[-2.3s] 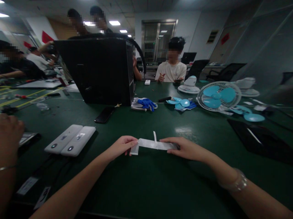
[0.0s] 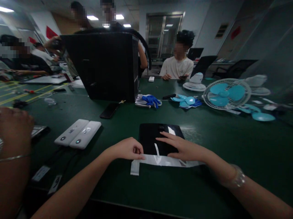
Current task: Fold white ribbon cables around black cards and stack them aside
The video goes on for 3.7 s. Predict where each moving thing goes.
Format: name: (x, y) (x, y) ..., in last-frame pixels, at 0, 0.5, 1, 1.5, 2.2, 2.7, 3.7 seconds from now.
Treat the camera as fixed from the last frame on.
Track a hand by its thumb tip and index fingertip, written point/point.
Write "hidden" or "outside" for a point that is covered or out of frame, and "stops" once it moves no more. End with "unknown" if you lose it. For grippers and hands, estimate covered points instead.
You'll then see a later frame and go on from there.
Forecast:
white ribbon cable: (169, 162) (167, 157) (162, 143) (160, 147) (159, 147) (167, 147) (172, 139)
black card: (161, 139) (160, 137) (160, 137) (160, 137) (160, 137) (159, 137) (168, 131)
left hand: (145, 160)/(142, 159) (146, 149)/(143, 151) (145, 142)/(146, 142) (143, 145)/(142, 143) (143, 140)/(136, 144) (137, 137)/(132, 142) (137, 137)/(134, 142)
right hand: (170, 157)/(158, 138) (171, 156)/(161, 142) (178, 151)/(163, 141) (171, 152)/(158, 145) (168, 154)/(157, 147) (168, 158)/(158, 141) (173, 147)/(168, 129)

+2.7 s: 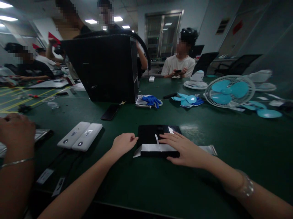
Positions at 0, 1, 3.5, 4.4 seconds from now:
white ribbon cable: (168, 148) (173, 139) (235, 122) (178, 154)
black card: (160, 138) (169, 131) (267, 132) (267, 132)
left hand: (138, 138)/(134, 143) (138, 138)/(135, 143) (139, 137)/(136, 141) (148, 151)/(146, 154)
right hand: (169, 159)/(159, 142) (175, 147)/(169, 129) (230, 122)/(235, 120) (189, 145)/(179, 140)

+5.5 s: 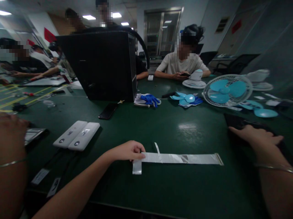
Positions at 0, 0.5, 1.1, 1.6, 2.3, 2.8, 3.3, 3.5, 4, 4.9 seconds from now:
white ribbon cable: (175, 159) (176, 162) (173, 165) (173, 164) (159, 150) (159, 150) (156, 151) (157, 151) (165, 151) (178, 132)
black card: (254, 129) (198, 124) (159, 137) (153, 141) (153, 141) (153, 141) (153, 141) (153, 141) (153, 141) (175, 126)
left hand: (146, 158)/(145, 158) (146, 159)/(147, 159) (144, 158)/(144, 158) (143, 156)/(142, 158) (141, 149)/(141, 147) (140, 149)/(139, 148) (140, 139)/(133, 145) (139, 136)/(133, 144) (138, 136)/(134, 143) (137, 135)/(132, 143)
right hand: (231, 124)/(247, 129) (192, 132)/(198, 128) (167, 156)/(158, 141) (168, 154)/(157, 141) (164, 154)/(154, 150) (160, 159)/(152, 152) (161, 157)/(154, 154) (166, 154)/(155, 151) (164, 163)/(153, 138) (178, 139)/(174, 123)

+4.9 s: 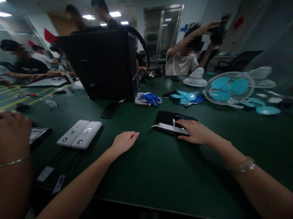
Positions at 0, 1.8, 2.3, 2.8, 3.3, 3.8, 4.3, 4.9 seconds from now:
white ribbon cable: (179, 130) (257, 127) (215, 112) (168, 142) (172, 145) (173, 146) (173, 148) (171, 160)
black card: (176, 123) (266, 127) (266, 127) (266, 127) (263, 125) (260, 127) (236, 124) (161, 135)
left hand: (139, 133)/(134, 142) (139, 136)/(136, 142) (139, 135)/(135, 142) (145, 140)/(145, 143) (146, 143)/(145, 145) (146, 143)/(145, 146) (146, 147)/(145, 150) (146, 158)/(145, 159)
right hand: (179, 137)/(176, 122) (254, 127)/(273, 129) (216, 115)/(214, 111) (174, 144)/(166, 133) (241, 122)/(252, 118) (234, 122)/(252, 125) (218, 122)/(230, 118) (166, 153)/(157, 135)

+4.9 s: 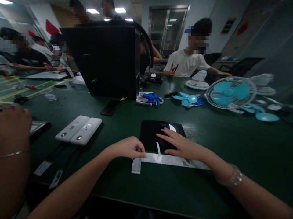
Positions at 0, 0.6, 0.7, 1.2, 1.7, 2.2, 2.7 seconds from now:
white ribbon cable: (171, 161) (162, 145) (161, 145) (161, 146) stops
left hand: (146, 157)/(144, 159) (147, 144)/(146, 144) (147, 144)/(146, 141) (146, 145)/(145, 143) stops
right hand: (166, 153)/(158, 135) (169, 150)/(159, 145) (169, 148)/(159, 144) (166, 149)/(159, 147) (167, 151)/(159, 147) (167, 154)/(160, 150) (166, 158)/(164, 155)

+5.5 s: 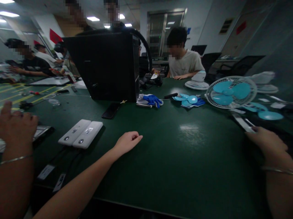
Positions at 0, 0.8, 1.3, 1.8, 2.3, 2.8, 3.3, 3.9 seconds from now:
white ribbon cable: (247, 127) (174, 154) (176, 156) (177, 158) (177, 160) (177, 160) (177, 162) (167, 151)
black card: (265, 128) (265, 128) (263, 129) (261, 130) (261, 130) (216, 124) (163, 135) (159, 138)
left hand: (142, 136)/(138, 142) (148, 151)/(150, 146) (148, 153)/(148, 151) (148, 152)/(148, 152) (148, 153)/(148, 153) (148, 154)/(146, 154) (149, 159)/(146, 159) (148, 148)/(145, 150)
right hand: (245, 126)/(253, 128) (179, 143)/(172, 132) (242, 128)/(262, 129) (240, 128)/(259, 121) (236, 129)/(249, 115) (204, 126)/(210, 118) (168, 152)/(159, 134) (169, 159)/(159, 150)

